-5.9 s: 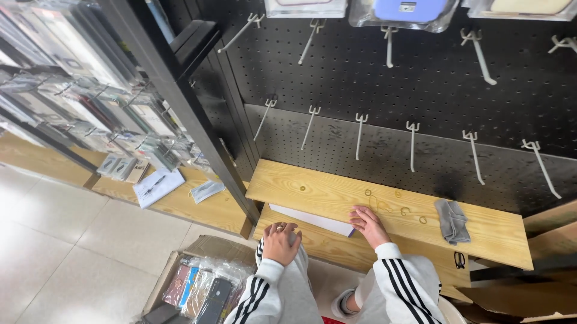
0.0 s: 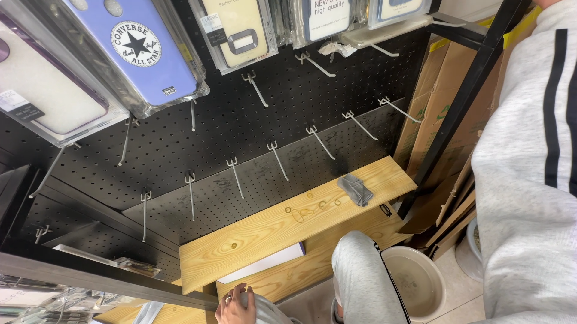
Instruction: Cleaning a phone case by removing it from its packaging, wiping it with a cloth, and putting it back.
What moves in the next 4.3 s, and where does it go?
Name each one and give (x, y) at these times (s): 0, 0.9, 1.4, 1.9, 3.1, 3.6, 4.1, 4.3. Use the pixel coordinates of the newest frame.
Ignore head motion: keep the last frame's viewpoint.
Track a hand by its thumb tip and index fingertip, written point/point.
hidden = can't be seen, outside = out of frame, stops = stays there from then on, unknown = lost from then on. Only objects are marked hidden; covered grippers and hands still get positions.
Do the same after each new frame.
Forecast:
stack of packaged phone cases: hidden (444, 191) (306, 230) (285, 234) (278, 233) stops
gray cloth: (355, 189) (355, 189) (355, 189) (355, 189) (355, 189) (355, 189) (372, 190) (392, 213)
left hand: (249, 288)/(246, 285) (249, 289)/(244, 286) (273, 269)/(274, 262) (283, 246)/(274, 243) (279, 250)/(270, 254) (261, 261)/(262, 258) (269, 253)/(266, 252) (303, 241)/(297, 240)
right hand: outside (405, 222)/(407, 225) (300, 224)/(301, 220) (279, 231)/(287, 227) (286, 239)/(296, 236) (342, 199)/(345, 197) (388, 191)/(387, 189) (414, 207)/(415, 206)

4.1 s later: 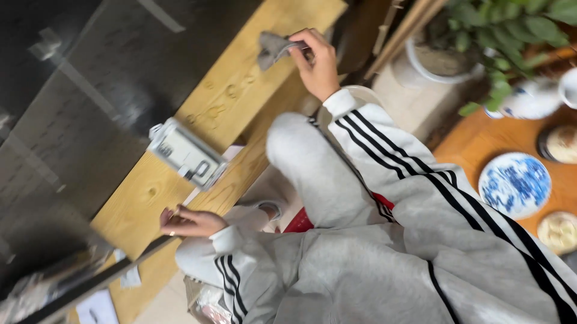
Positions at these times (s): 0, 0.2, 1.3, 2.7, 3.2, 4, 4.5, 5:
gray cloth: (275, 50) (310, 75) (354, 123) (360, 117) (356, 127) (355, 127) (356, 126) (353, 132)
left hand: (175, 209)/(170, 210) (204, 183)/(197, 183) (355, 64)/(356, 66) (361, 65)/(361, 71) stops
right hand: (293, 47)/(291, 43) (336, 61)/(336, 58) (346, 142)/(347, 137) (366, 119)/(363, 117) (351, 138)/(350, 133) (357, 132)/(359, 128) (346, 130)/(353, 122) (348, 138)/(351, 133)

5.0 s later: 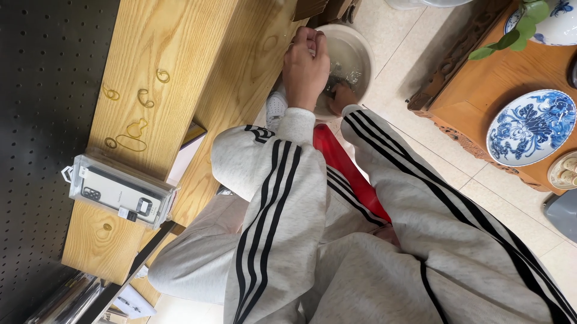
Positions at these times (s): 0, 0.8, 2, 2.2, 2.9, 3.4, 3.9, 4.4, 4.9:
gray cloth: (336, 86) (339, 87) (344, 76) (337, 81) (328, 96) (326, 97) (336, 81) stops
right hand: (329, 100)/(333, 92) (327, 85)/(336, 80) (339, 60)/(332, 84) (342, 62)/(327, 84) (321, 109)/(326, 107) (325, 105)/(326, 99) (330, 83)/(329, 77) (330, 77)/(337, 87) (330, 79)/(336, 89)

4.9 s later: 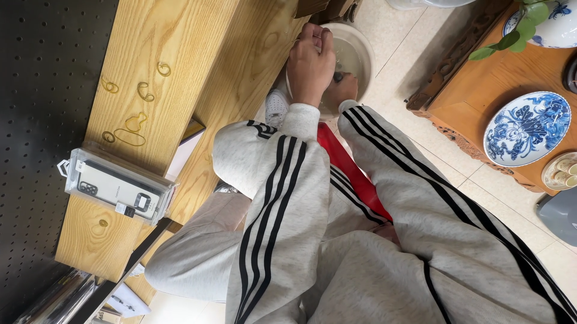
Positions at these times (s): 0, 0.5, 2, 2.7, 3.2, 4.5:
gray cloth: (338, 77) (342, 73) (340, 78) (329, 94) (328, 92) (343, 79)
left hand: (324, 33)/(324, 38) (324, 33)/(325, 39) (324, 33)/(324, 39) (323, 33)/(324, 38) (323, 35)/(322, 40) (325, 48)/(326, 55)
right hand: (331, 77)/(336, 87) (337, 69)/(332, 77) (332, 76)/(335, 89) (321, 101)/(323, 89) (316, 100)/(321, 91) (334, 73)/(340, 88)

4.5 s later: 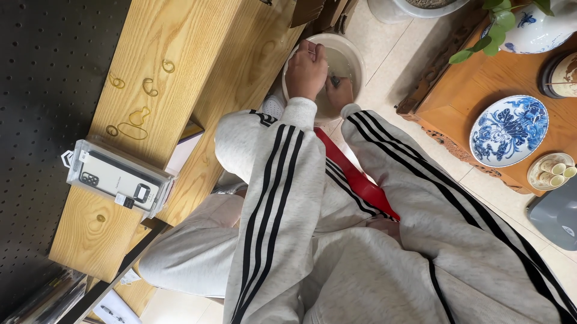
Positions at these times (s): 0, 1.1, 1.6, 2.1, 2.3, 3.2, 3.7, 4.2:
gray cloth: (334, 82) (329, 82) (333, 74) (331, 78) (340, 69) (339, 69) (362, 51) (334, 62)
left hand: (317, 48)/(318, 56) (320, 54)/(317, 63) (327, 81)/(322, 69) (332, 94)/(324, 73) (336, 88)/(327, 62) (330, 74)/(330, 53) (344, 78)/(340, 64) (345, 79)/(334, 55)
right hand: (327, 77)/(332, 91) (328, 72)/(321, 82) (325, 73)/(332, 73) (330, 77)/(328, 69) (348, 54)/(345, 50) (345, 70)/(340, 64) (387, 41)/(386, 39) (368, 47)/(362, 43)

